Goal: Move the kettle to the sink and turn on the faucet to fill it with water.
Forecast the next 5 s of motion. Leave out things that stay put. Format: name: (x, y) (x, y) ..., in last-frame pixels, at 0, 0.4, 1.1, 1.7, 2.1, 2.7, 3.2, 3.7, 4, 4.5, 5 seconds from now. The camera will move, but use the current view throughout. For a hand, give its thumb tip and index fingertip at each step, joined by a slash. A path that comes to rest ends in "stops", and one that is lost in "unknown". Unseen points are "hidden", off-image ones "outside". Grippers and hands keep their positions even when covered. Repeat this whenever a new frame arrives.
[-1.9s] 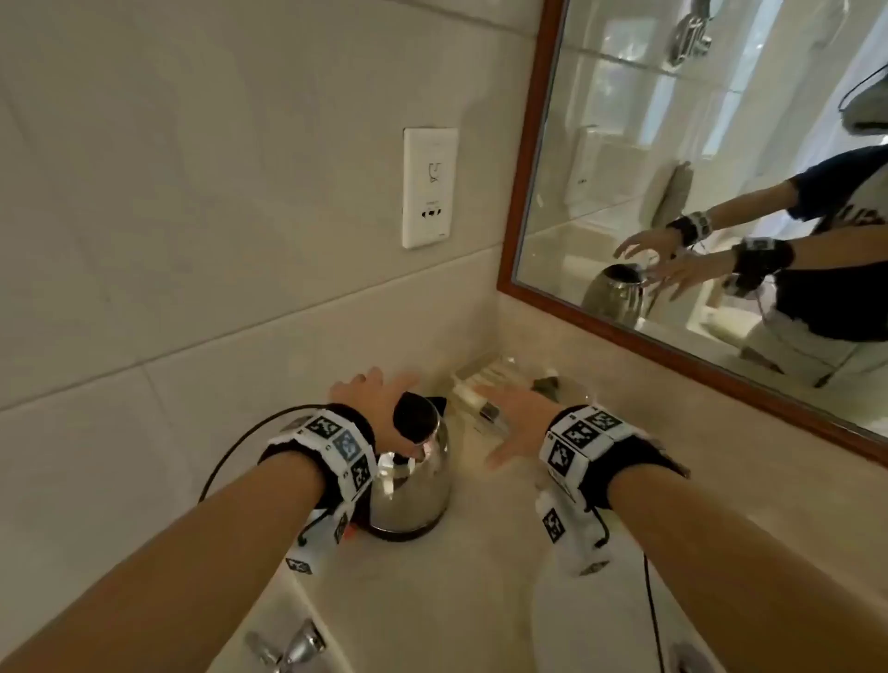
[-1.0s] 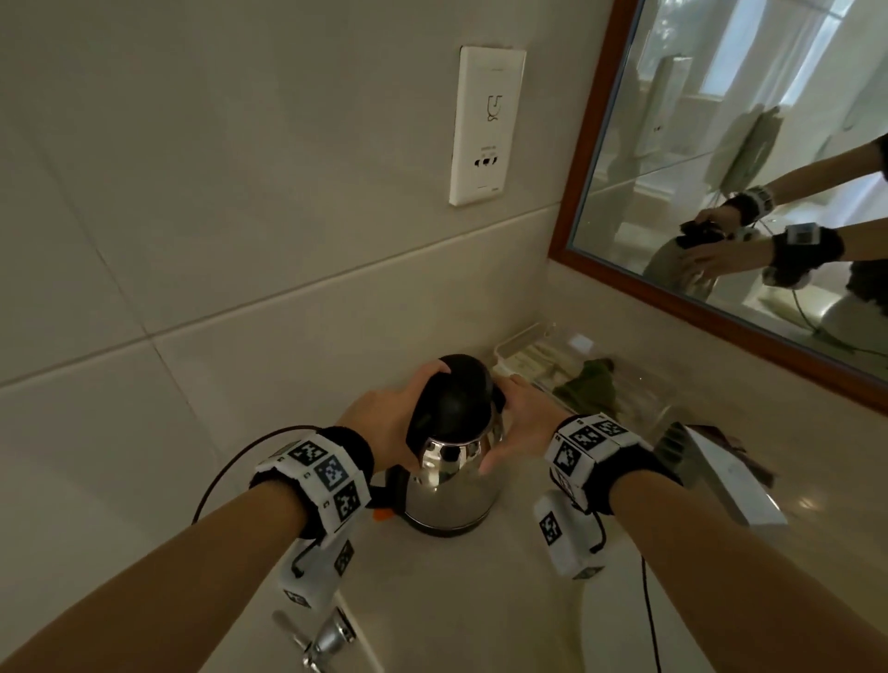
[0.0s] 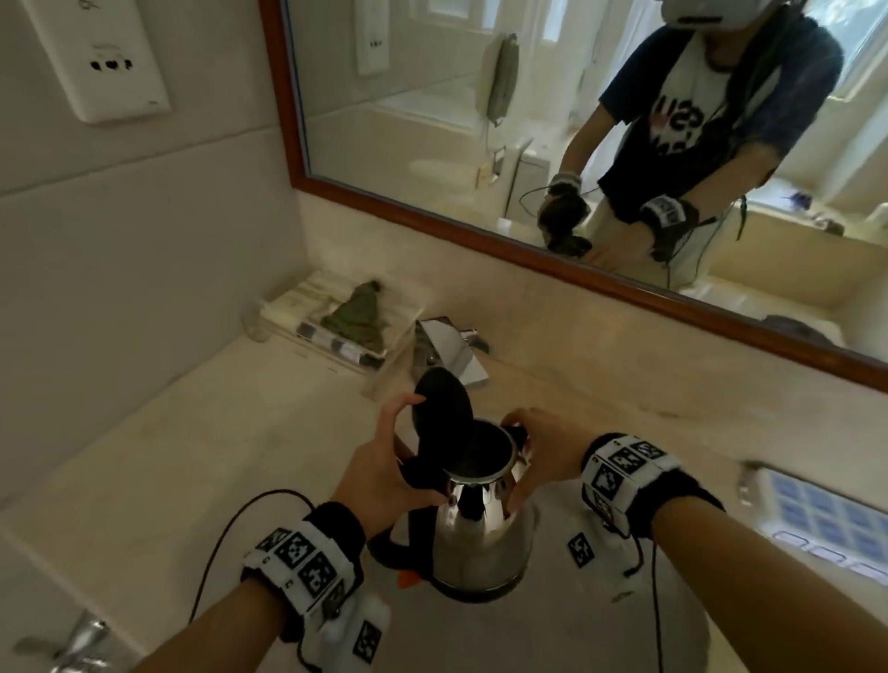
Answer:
stainless steel electric kettle: (476, 516) (489, 505) (497, 491) (494, 485) stops
left hand: (449, 496)/(427, 398) (467, 490)/(440, 409) (462, 490)/(433, 412) (455, 482)/(432, 404) (459, 477)/(427, 399) stops
right hand: (498, 501)/(497, 426) (509, 507)/(501, 447) (481, 348)/(469, 336) (501, 367)/(495, 331) (506, 481)/(480, 424) (504, 481)/(479, 424) (504, 479)/(478, 422) (502, 481)/(476, 422) (504, 482)/(479, 423) (506, 481)/(477, 421) (507, 477)/(475, 416)

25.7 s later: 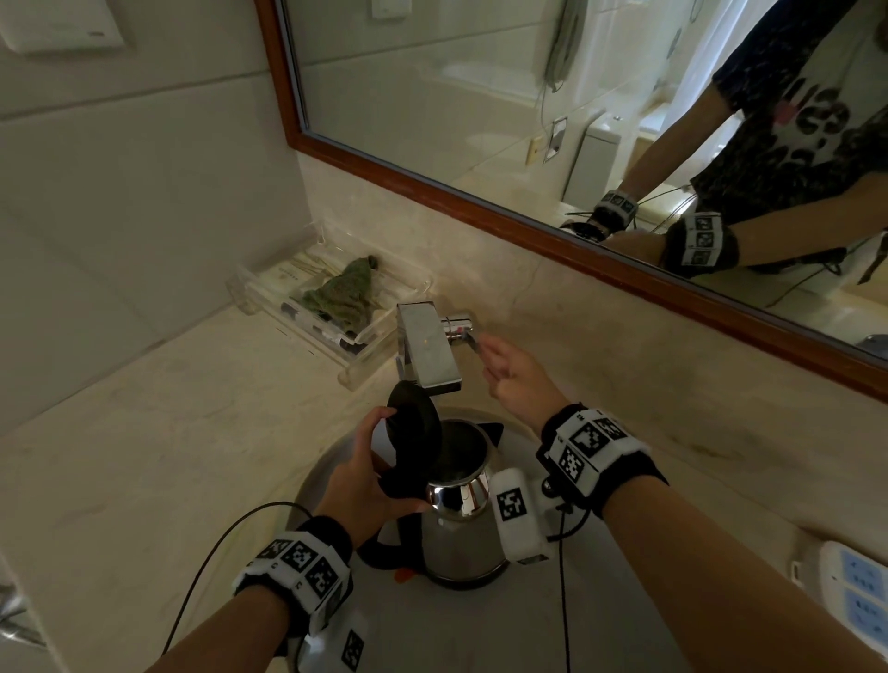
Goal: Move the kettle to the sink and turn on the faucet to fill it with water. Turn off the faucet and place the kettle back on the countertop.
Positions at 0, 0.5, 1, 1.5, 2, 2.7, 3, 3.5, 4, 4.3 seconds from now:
stainless steel electric kettle: (458, 505) (453, 507) (457, 508) (469, 513) (497, 504) outside hidden hidden hidden hidden
left hand: (429, 504)/(400, 407) (417, 519)/(403, 414) (421, 530)/(433, 429) (434, 528)/(467, 439) (474, 508)/(529, 403) outside unknown
right hand: (493, 391)/(474, 338) (463, 515)/(469, 426) (468, 523)/(471, 419) (483, 536)/(489, 456) (514, 521)/(530, 441) outside unknown

